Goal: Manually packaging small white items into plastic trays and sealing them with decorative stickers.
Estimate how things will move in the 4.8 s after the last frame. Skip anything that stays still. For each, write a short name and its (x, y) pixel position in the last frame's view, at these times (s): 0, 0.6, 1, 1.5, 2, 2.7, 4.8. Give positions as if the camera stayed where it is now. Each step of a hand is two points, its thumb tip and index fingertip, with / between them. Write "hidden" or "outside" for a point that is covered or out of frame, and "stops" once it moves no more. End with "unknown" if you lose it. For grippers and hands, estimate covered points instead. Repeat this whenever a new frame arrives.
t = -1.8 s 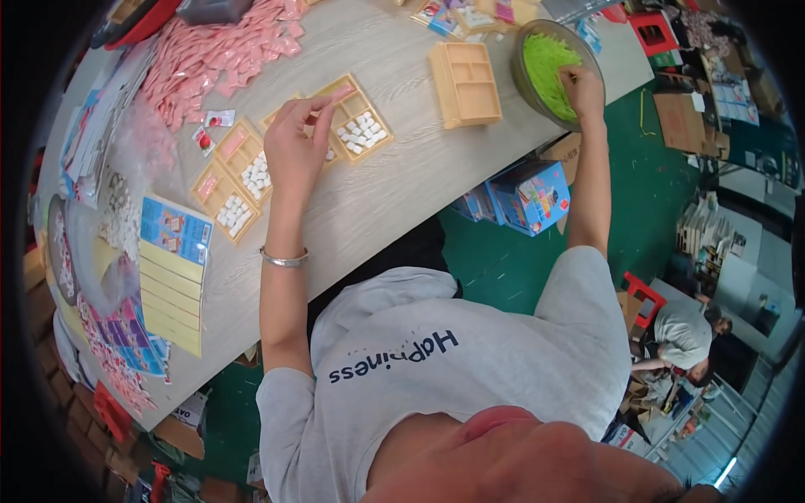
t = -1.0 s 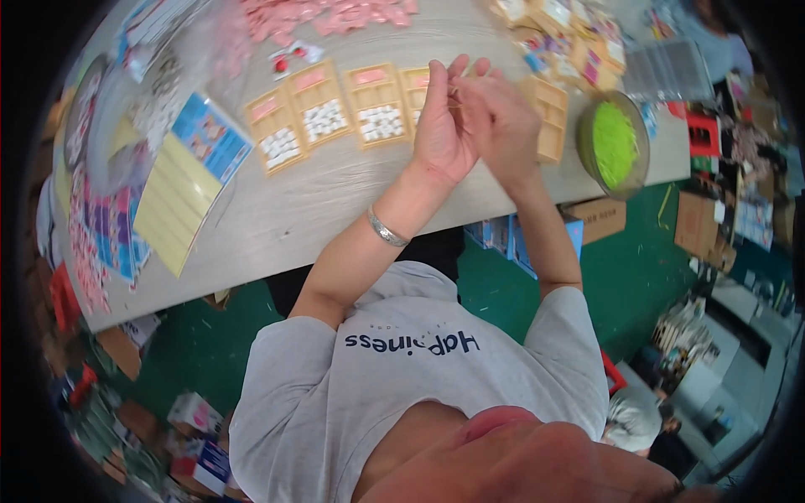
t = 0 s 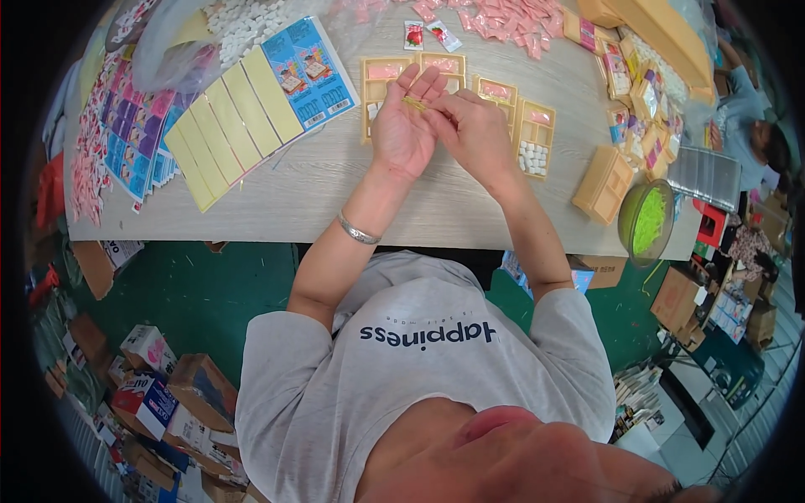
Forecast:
bunch of thin yellow sticks: (416, 104) (399, 108) hidden hidden hidden hidden hidden
left hand: (391, 78)/(416, 67) (366, 80)/(394, 62) (368, 46)/(379, 32) (387, 70)/(380, 35) (385, 46)/(387, 35) (391, 67)/(383, 66) unknown
right hand: (431, 117)/(431, 103) (427, 83)/(427, 74) (433, 69)/(439, 65) (472, 50)/(474, 47) (617, 118)/(619, 115) (660, 214)/(660, 218) (470, 58)/(463, 34)

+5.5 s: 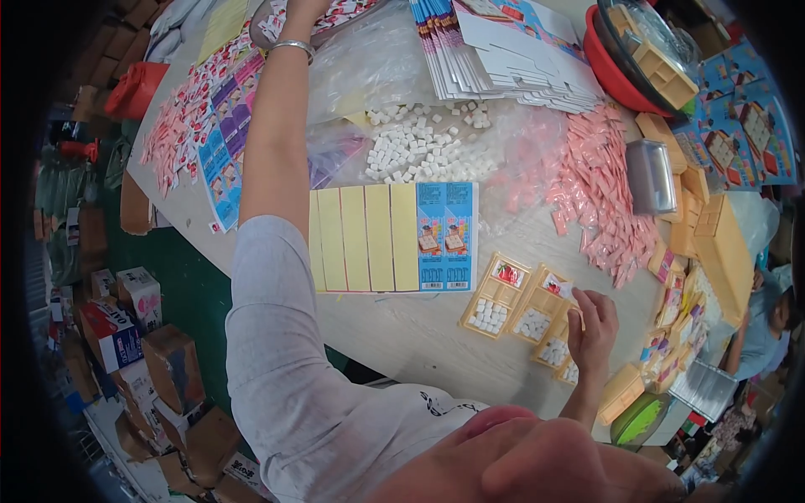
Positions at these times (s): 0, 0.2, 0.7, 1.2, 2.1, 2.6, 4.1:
beige compartment tray: (541, 306) (541, 306) (541, 306) (541, 306) (541, 306) (541, 312) (537, 334)
beige compartment tray: (569, 371) (569, 371) (569, 371) (569, 371) (569, 371) (576, 356) (587, 359)
strawberry sachet: hidden hidden (540, 343) (573, 311) (573, 325) (572, 334) (572, 334)
strawberry sachet: hidden hidden (556, 352) (582, 348) (600, 348) stops
left hand: outside outside (533, 337)/(542, 332) (569, 333)/(573, 321) (588, 343)/(604, 321) (565, 317)/(584, 287) (503, 338)/(501, 296)
right hand: (574, 308)/(578, 291) (560, 317)/(561, 302) (543, 341)/(550, 326) (575, 307)/(579, 300) (598, 333)/(604, 335) (594, 332)/(597, 335) (645, 174)/(645, 175)

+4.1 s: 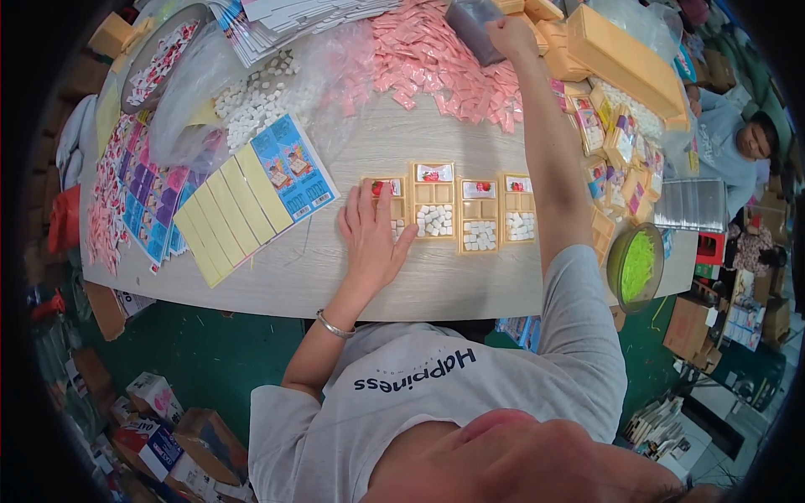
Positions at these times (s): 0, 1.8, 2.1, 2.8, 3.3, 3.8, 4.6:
clear plastic lid: hidden (363, 236) (377, 262) (392, 224) (384, 234) (359, 299) (356, 267)
left hand: (413, 226)/(386, 184) (361, 220)/(372, 183) (376, 244)/(370, 197) (376, 225)/(378, 230) (372, 256)/(375, 251) (356, 273)/(359, 273) (346, 256)/(360, 251)
right hand: (493, 27)/(498, 30) (388, 243)/(371, 248) (385, 263)/(377, 266) (421, 231)/(419, 237) (416, 233)/(404, 237) (360, 284)/(353, 250) (363, 268)/(350, 256)

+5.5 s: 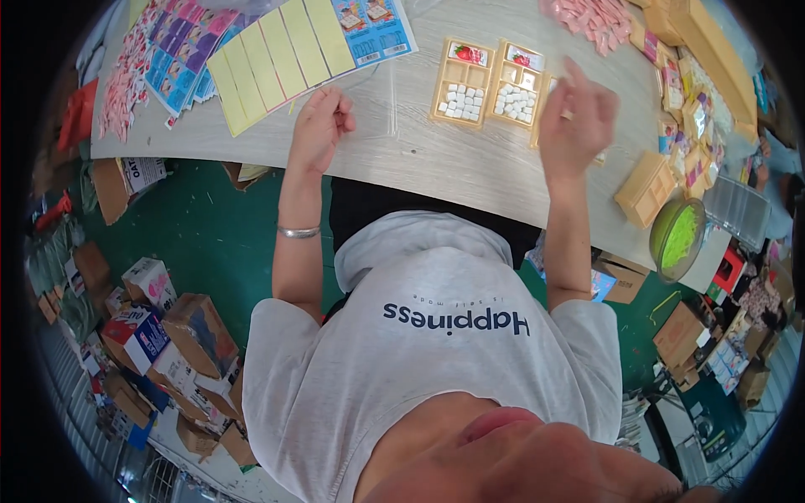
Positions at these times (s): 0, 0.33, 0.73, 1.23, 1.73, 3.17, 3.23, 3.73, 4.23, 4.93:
clear plastic lid: (553, 107) (433, 95) (469, 85) (463, 68) stops
clear plastic lid: (367, 103) (367, 103) (367, 122) (367, 137) (367, 147) (521, 95) (523, 95) (523, 89) (516, 99) (515, 81)
left hand: (334, 93)/(343, 99) (438, 103)/(435, 90) (463, 61)/(458, 57) (416, 87)/(384, 54) (354, 179)/(337, 173) (548, 61)/(534, 41) (549, 63)/(531, 44) (544, 55)/(529, 45) (545, 72)/(545, 49) (531, 98)/(525, 55)
right hand: (573, 83)/(575, 65) (467, 124)/(458, 99) (481, 105)/(489, 91) (474, 110)/(493, 86) (387, 211)/(377, 165) (535, 106)/(544, 109) (538, 106)/(545, 110) (546, 104)/(549, 110) (533, 122)/(536, 113) outside

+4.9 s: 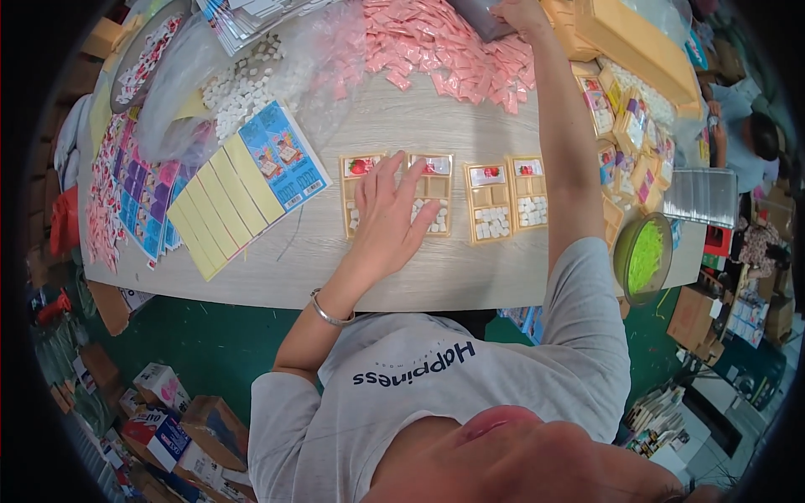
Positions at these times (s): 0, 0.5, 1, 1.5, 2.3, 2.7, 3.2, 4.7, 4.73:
beige compartment tray: (489, 201) (489, 201) (489, 201) (498, 205) (468, 197) stops
clear plastic lid: hidden hidden (495, 206) (501, 207) (469, 195) stops
left hand: (436, 207)/(422, 163) (428, 181)/(415, 138) (488, 215)/(468, 180) (489, 200)/(482, 162) (495, 214)/(487, 165) (480, 197)/(469, 151) (485, 198)/(474, 152) (520, 179)/(511, 151) (523, 178)/(517, 148)
right hand: (497, 2)/outside (530, 7)/(522, 9) (509, 220)/(508, 223) (506, 212)/(515, 202) (498, 8)/(501, 4) (482, 1)/outside (488, 1)/outside (531, 212)/(545, 203) (532, 212)/(546, 203)

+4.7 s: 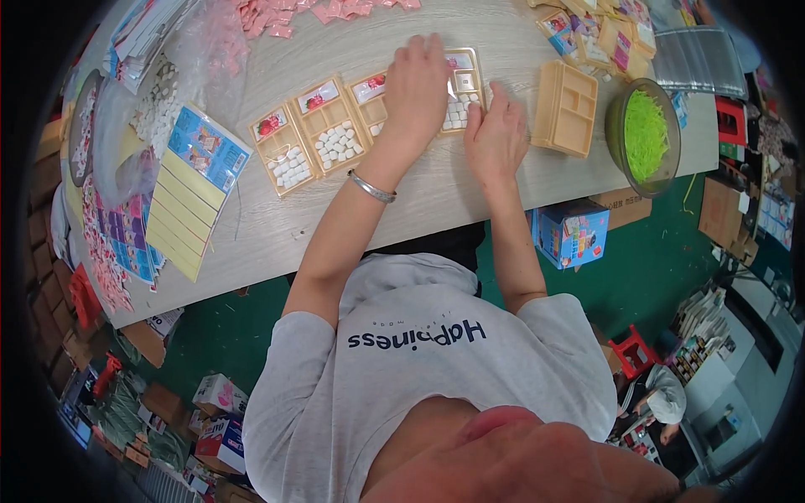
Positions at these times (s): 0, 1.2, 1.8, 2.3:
clear plastic lid: (460, 88) (407, 94) stops
blue printed sticker strip: (216, 146) (216, 146) (249, 228) (300, 156)
left hand: (455, 70)/(436, 41) (184, 142)/(182, 143) (176, 141)/(176, 140) (270, 177)/(269, 173)
right hand: (479, 104)/(495, 89) (196, 129)/(181, 135) (277, 256)/(274, 253) (310, 143)/(317, 129)

